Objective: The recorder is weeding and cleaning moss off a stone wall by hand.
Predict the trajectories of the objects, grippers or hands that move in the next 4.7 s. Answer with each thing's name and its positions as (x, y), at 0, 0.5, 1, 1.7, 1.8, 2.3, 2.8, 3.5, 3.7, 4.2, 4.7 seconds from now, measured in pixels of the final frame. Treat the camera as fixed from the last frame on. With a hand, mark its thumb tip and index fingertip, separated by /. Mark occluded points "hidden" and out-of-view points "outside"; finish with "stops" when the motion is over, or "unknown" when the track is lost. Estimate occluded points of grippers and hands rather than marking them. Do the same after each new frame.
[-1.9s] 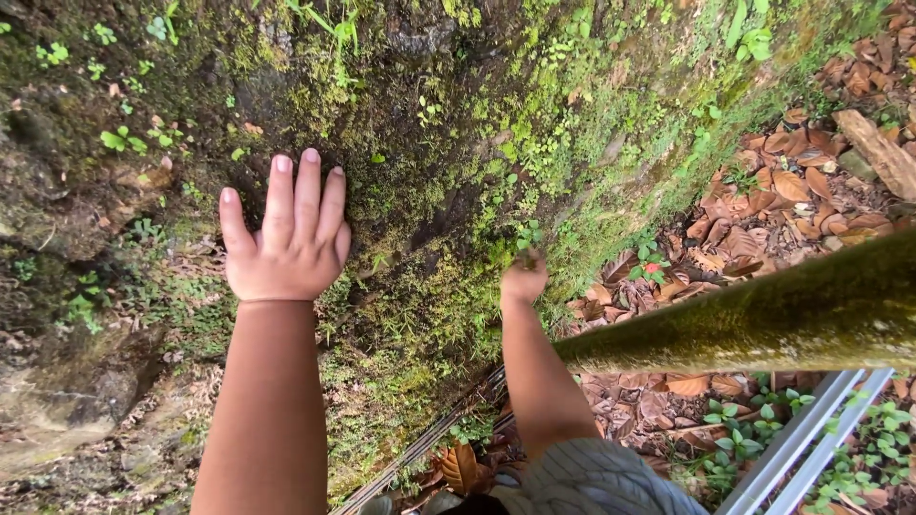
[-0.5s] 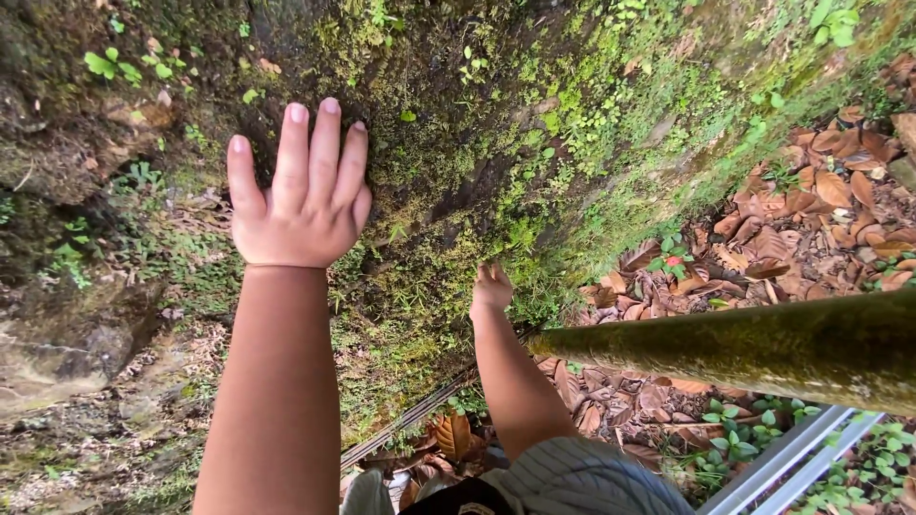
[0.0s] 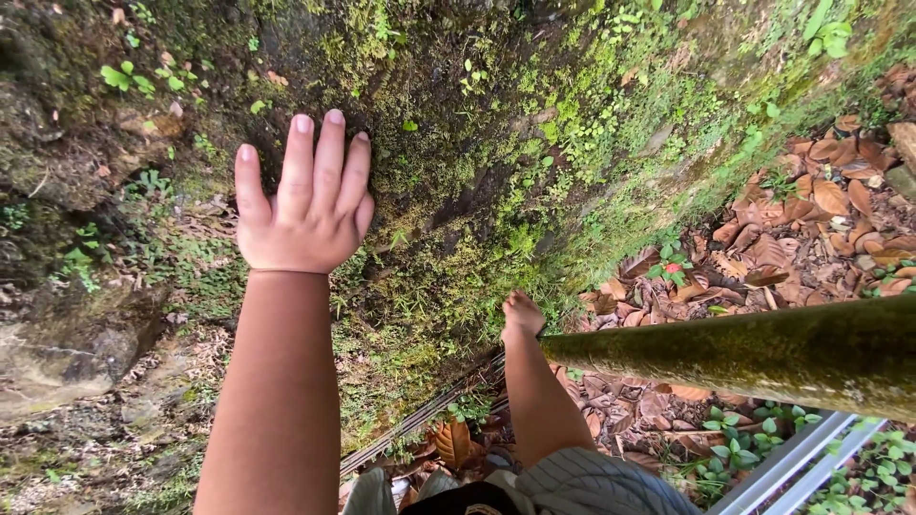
right hand: (509, 285)/(511, 286) (513, 261)/(506, 259) (513, 291)/(509, 288) (492, 267)/(494, 264) (493, 270)/(494, 266) (476, 289)/(477, 285) (511, 287)/(499, 290) (522, 272)/(514, 274) (539, 244)/(515, 262) (548, 231)/(533, 241) (560, 216)/(541, 223)

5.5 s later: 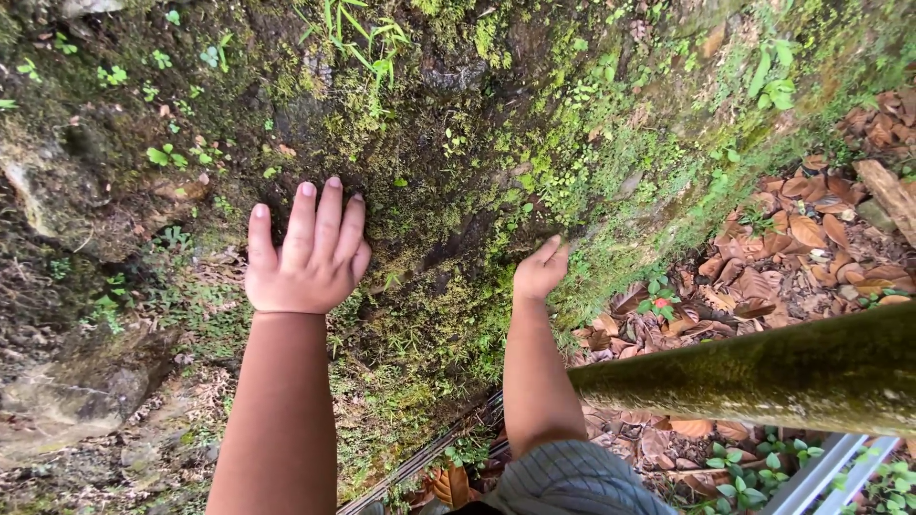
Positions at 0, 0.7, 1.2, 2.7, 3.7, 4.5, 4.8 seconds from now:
right hand: (551, 236)/(542, 239) (549, 248)/(530, 250) (544, 211)/(582, 188) (543, 229)/(540, 223) (558, 218)/(564, 209) (548, 197)/(553, 187) (529, 295)/(533, 286)

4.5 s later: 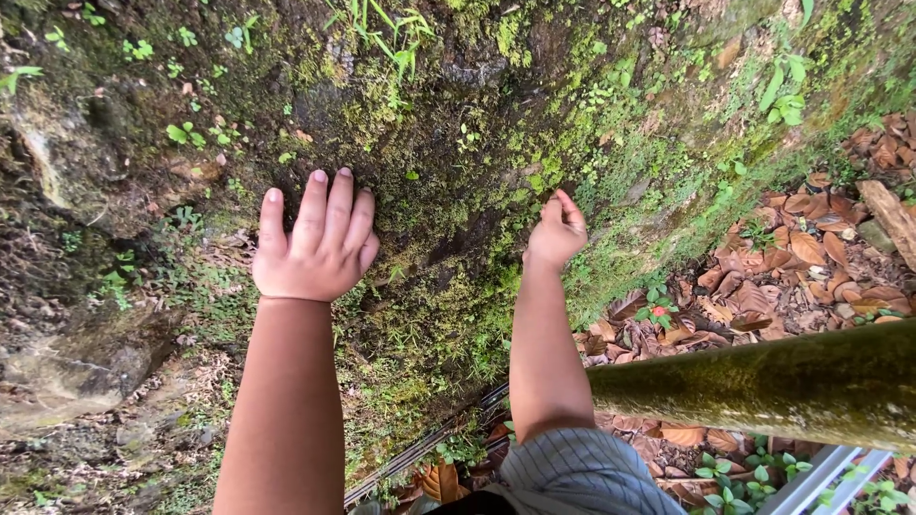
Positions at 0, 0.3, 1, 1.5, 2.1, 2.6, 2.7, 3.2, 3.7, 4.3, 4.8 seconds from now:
left hand: (367, 221)/(356, 188) (369, 221)/(358, 189) (370, 216)/(357, 184) (369, 216)/(358, 185) (370, 217)/(358, 187) (370, 217)/(357, 187) (371, 218)/(358, 186) (371, 215)/(359, 183) (370, 219)/(357, 186) (371, 224)/(363, 194) (370, 259)/(376, 219)
right hand: (554, 199)/(559, 189) (529, 295)/(534, 287) (519, 224)/(523, 215) (520, 273)/(519, 269) (518, 211)/(525, 203) (545, 228)/(549, 223) (566, 245)/(570, 238) (509, 233)/(512, 228) (444, 278)/(446, 269) (424, 266)/(414, 276) (569, 459)/(573, 429)

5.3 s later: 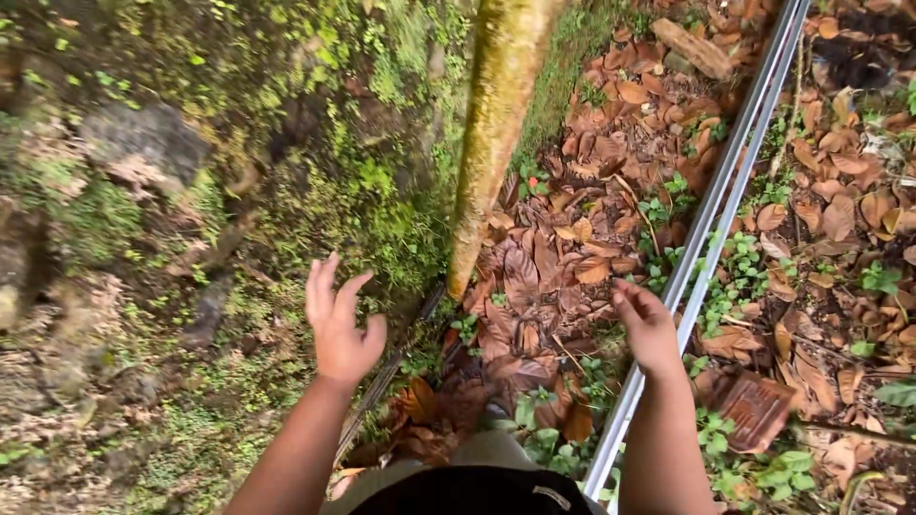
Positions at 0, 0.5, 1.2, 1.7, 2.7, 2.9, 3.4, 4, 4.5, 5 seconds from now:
left hand: (371, 314)/(368, 275) (500, 310)/(511, 293) (576, 232)/(581, 213) (549, 175)/(543, 158) (500, 207)/(490, 199) (494, 219)/(483, 213) (499, 239)/(490, 231) (492, 235)/(485, 228) (492, 248)/(485, 241) (493, 257)/(486, 251)
right hand: (618, 298)/(616, 285) (703, 260)/(694, 251) (718, 185)/(712, 176) (666, 119)/(660, 118) (490, 163)/(487, 177) (462, 172)/(470, 189) (464, 189)/(469, 196) (491, 198)/(497, 203) (473, 211)/(475, 216) (488, 226)/(496, 233)

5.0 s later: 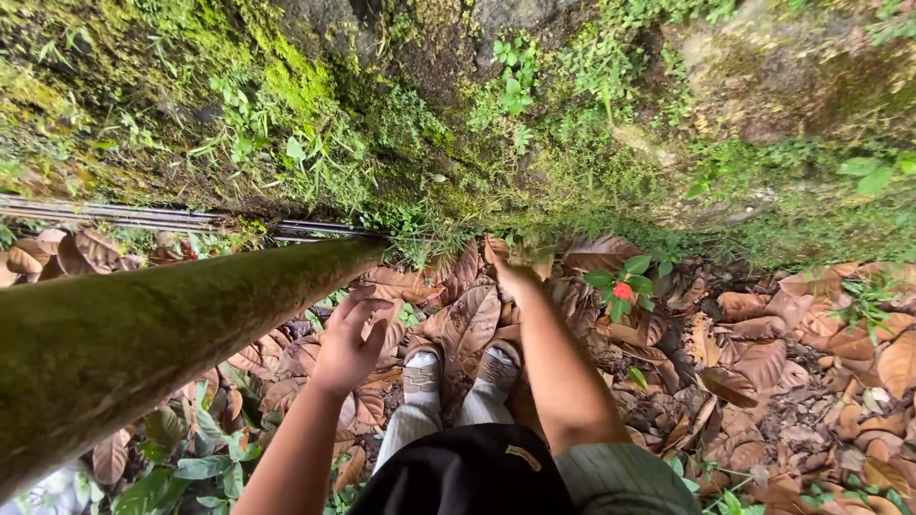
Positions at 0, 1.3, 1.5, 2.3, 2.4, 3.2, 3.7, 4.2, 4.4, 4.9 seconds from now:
tuft of grassy weeds: (429, 237) (612, 276) (617, 288) hidden hidden hidden hidden hidden hidden hidden
left hand: (380, 324)/(383, 305) (390, 332)/(388, 313) (403, 325)/(401, 303) (464, 285)/(471, 266) (460, 283)/(469, 263) (491, 273)/(495, 253) (461, 278)/(460, 258) (432, 292)/(429, 275) stops
right hand: (496, 252)/(497, 268) (614, 282)/(607, 283) (562, 285)/(583, 302) (589, 238)/(584, 242) (629, 255)/(635, 242) (662, 246)/(643, 245) (654, 219)/(637, 229) (586, 174)/(585, 185) (606, 192)/(602, 208) (612, 189)/(620, 202)

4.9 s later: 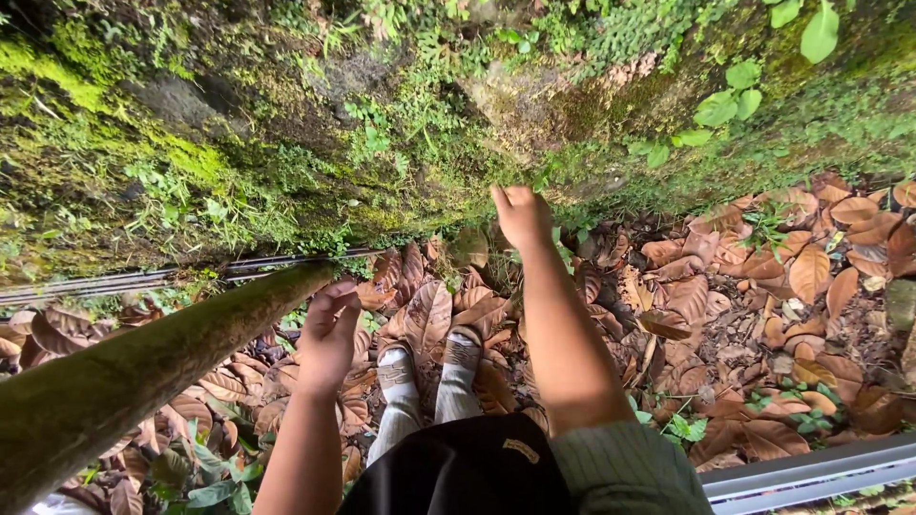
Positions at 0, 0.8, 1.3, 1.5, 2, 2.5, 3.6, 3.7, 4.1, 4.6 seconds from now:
left hand: (353, 303)/(350, 288) (365, 324)/(362, 305) (388, 303)/(388, 287) (381, 298)/(383, 282) (394, 294)/(393, 272) (371, 325)/(372, 302) (396, 328)/(399, 306) (401, 327)/(407, 305) (411, 317)/(418, 287) (456, 304)/(455, 264)
right hand: (494, 186)/(509, 193) (559, 154)/(524, 164) (555, 209)/(548, 221) (552, 223)/(552, 237) (643, 146)/(662, 142) (648, 159)/(657, 150) (641, 164)/(641, 157) (633, 209)/(629, 205) (745, 187)/(771, 157) outside

